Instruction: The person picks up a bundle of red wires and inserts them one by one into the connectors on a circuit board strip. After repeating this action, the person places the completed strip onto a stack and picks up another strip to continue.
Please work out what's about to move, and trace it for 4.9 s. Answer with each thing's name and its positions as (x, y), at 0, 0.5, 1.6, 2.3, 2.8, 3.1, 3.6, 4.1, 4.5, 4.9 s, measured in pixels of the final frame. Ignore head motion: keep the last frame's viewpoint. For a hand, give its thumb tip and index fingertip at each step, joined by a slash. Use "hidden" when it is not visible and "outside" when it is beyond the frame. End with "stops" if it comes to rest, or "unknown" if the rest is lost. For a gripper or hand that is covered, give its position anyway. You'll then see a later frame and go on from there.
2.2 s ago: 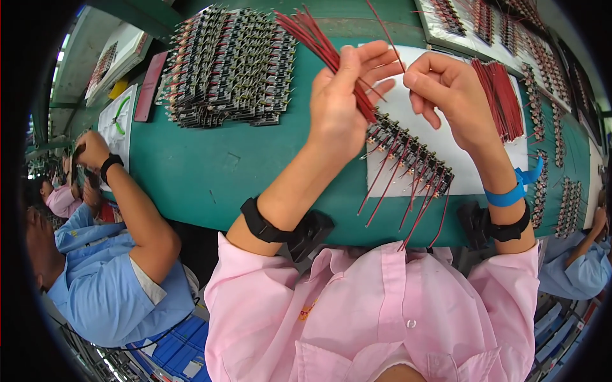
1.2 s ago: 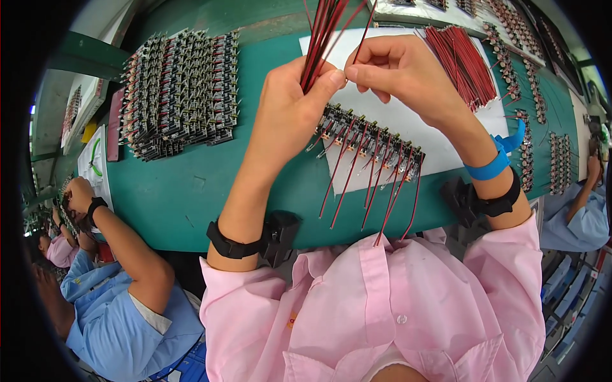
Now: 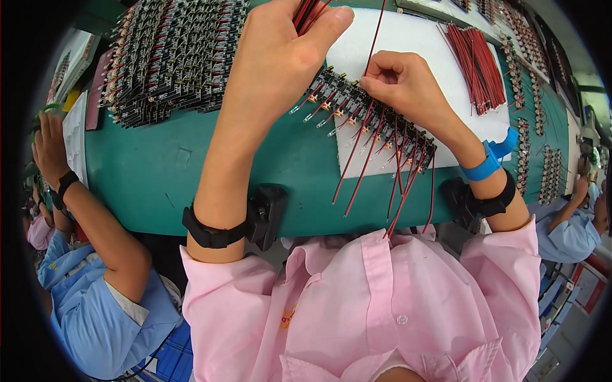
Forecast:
bundle of red wires: (306, 15) (308, 18) (332, 22) (327, 25) (285, 8) (299, 26) (310, 19) (343, 4) (347, 5) (349, 10)
single red wire: (376, 36) (378, 37) (378, 41) (381, 47) (336, 161) (319, 126) stops
single red wire: hidden hidden hidden hidden hidden outside outside outside outside (401, 11)
left hand: (352, 10)/(332, 36) (356, 8)/(335, 35) (360, 33)/(341, 53) (360, 30)/(340, 53) outside/(324, 14) (310, 3)/(341, 15) (338, 6)/(372, 20) (365, 38)/(358, 52) (367, 42)/(356, 55) (367, 44)/(356, 60)
right hand: (364, 81)/(376, 85) (364, 81)/(377, 85) (364, 79)/(375, 85) (367, 83)/(376, 80) (375, 94)/(373, 95) (372, 88)/(374, 85) (347, 57)/(353, 65) (377, 29)/(383, 38) (373, 40)/(376, 50) (373, 45)/(373, 53)

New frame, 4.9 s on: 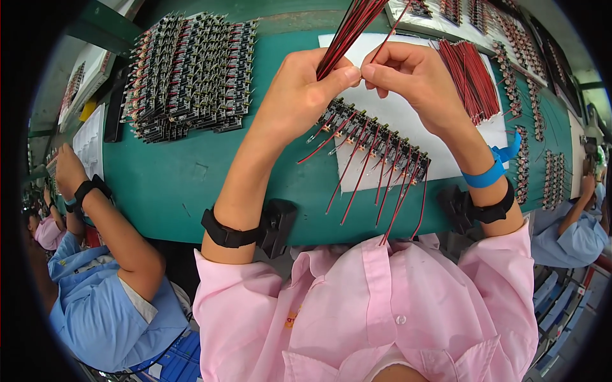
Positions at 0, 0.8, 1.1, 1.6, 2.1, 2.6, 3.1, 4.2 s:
bundle of red wires: (342, 40) (309, 40) (308, 42) (307, 42) (307, 45) (307, 45) (308, 44) hidden
single red wire: (387, 36) (363, 49) (363, 49) (362, 52) (365, 54) (372, 53) stops
left hand: (358, 70)/(351, 85) (342, 46)/(338, 64) (336, 48)/(334, 65) (336, 45)/(334, 64) stops
right hand: (364, 71)/(366, 78) (354, 95)/(362, 99) stops

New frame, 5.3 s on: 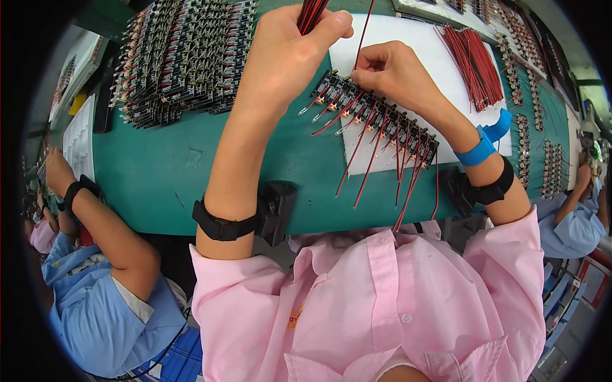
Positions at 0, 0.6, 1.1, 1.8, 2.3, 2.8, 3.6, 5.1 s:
bundle of red wires: hidden (309, 17) (309, 19) (290, 19) (285, 16) (287, 15) (291, 15) (290, 24)
single red wire: (363, 33) (370, 36) (366, 37) (359, 38) (362, 41) (362, 44) (353, 55) (324, 139)
right hand: (356, 75)/(369, 80) (359, 78)/(366, 80) (358, 76)/(363, 76) (359, 75)/(363, 73) (361, 77)/(358, 72) (359, 78)/(362, 75) (358, 77)/(358, 72) (322, 46)/(326, 54)

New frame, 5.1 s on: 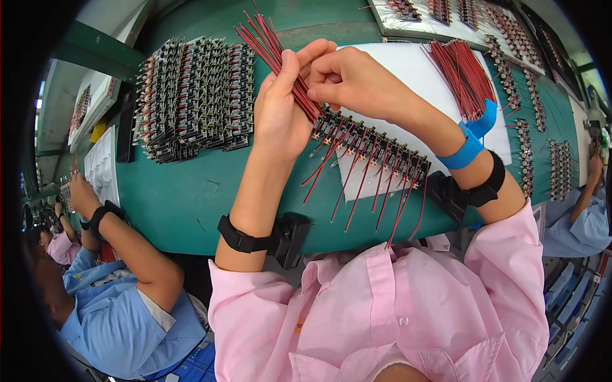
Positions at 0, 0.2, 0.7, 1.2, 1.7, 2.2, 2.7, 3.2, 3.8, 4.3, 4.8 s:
bundle of red wires: (282, 69) (274, 66) (294, 48) (300, 47) (318, 54) (281, 54) (280, 58) (279, 61) (280, 61) (280, 63) (276, 68)
single red wire: hidden (317, 46) (347, 32) (353, 33) (356, 37) (337, 55) (338, 57) (344, 58) (347, 58) (340, 65) (338, 67)
left hand: (283, 48)/(325, 47) (284, 48)/(320, 54) (333, 66)/(337, 81) (334, 65)/(335, 78) (331, 72)/(325, 80) (309, 47)/(303, 70) (305, 46)/(299, 71) (306, 46)/(297, 72) (307, 46)/(300, 70) (308, 45)/(299, 71) (304, 43)/(297, 68)
right hand: (312, 86)/(318, 92) (325, 74)/(332, 80) (341, 54)/(346, 63) (341, 63)/(347, 72) (340, 72)/(344, 79) (340, 100)/(349, 104) (340, 101)/(350, 103) (341, 102)/(349, 103) (343, 104)/(349, 104) (342, 104)/(347, 101) (339, 101)/(345, 100)

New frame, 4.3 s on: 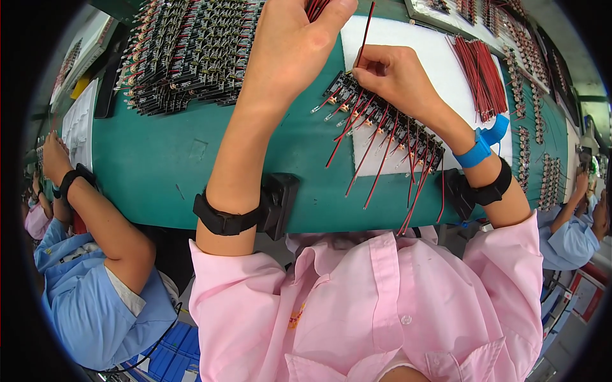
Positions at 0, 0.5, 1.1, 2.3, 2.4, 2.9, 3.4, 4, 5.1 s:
bundle of red wires: (316, 10) (310, 13) (293, 1) (282, 68) (282, 63) (273, 65) (274, 56) (280, 51) (258, 92)
single red wire: (365, 34) (362, 36) (327, 128) hidden hidden hidden hidden hidden hidden
circuit board strip with red wires: (387, 117) (387, 117) (387, 117) (389, 124) (389, 124) (393, 121) (395, 114) (376, 108) (384, 110)
left hand: outside/(335, 23) outside/(334, 19) outside/(321, 14) (309, 84)/(302, 93) (309, 85)/(300, 94) (302, 87)/(292, 92) (298, 80)/(292, 85) (298, 77)/(291, 83) (284, 111)/(281, 115)
right hand: (360, 74)/(365, 72) (357, 71)/(362, 71) (365, 77)/(358, 74) (441, 178)/(426, 162) (439, 177)/(425, 161) (434, 162)/(426, 161) (433, 158)/(425, 155) (476, 196)/(464, 186) (510, 211)/(521, 208)

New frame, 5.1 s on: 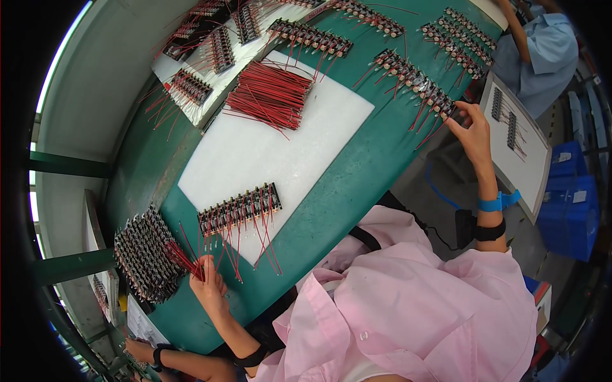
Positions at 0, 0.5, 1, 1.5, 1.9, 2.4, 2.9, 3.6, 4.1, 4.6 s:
bundle of red wires: (188, 262) (195, 260) (192, 283) (193, 263) (192, 245) (189, 246) (193, 246) (192, 247) (191, 251) (192, 263)
circuit board strip with red wires: (239, 209) (239, 209) (239, 209) (239, 209) (241, 210) (242, 213) (243, 214) (242, 212) (241, 213) (274, 191)
left hand: (207, 259)/(211, 258) (214, 257)/(217, 258) (207, 271)/(216, 272) (205, 260)/(210, 249) (204, 243)/(210, 232) (202, 245)/(210, 233) (203, 245)/(212, 234) (203, 246)/(213, 235) (203, 250)/(213, 238) (209, 263)/(219, 245)
right hand: (450, 121)/(458, 104) (458, 115)/(464, 100) (469, 120)/(471, 124) (310, 201)/(302, 197) (301, 195)/(289, 194) (286, 197)/(290, 199) (286, 198)/(292, 198) (291, 202)/(292, 200) (292, 198)/(293, 198) (340, 168)/(341, 173)

